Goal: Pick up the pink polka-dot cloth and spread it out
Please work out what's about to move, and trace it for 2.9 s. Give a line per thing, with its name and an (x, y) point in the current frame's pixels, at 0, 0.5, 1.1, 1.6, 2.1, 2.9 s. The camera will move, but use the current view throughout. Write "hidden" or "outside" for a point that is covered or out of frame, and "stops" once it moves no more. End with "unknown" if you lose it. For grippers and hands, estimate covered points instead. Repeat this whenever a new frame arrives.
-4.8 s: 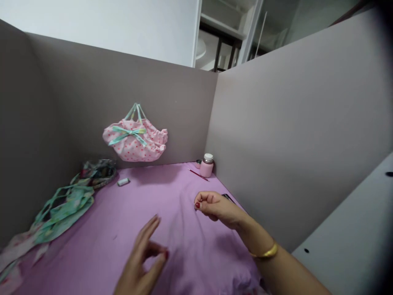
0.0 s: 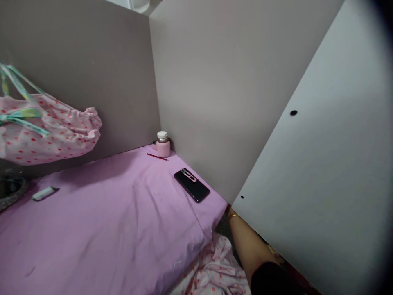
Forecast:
pink polka-dot cloth: (212, 272) (212, 272) (212, 272) outside outside outside

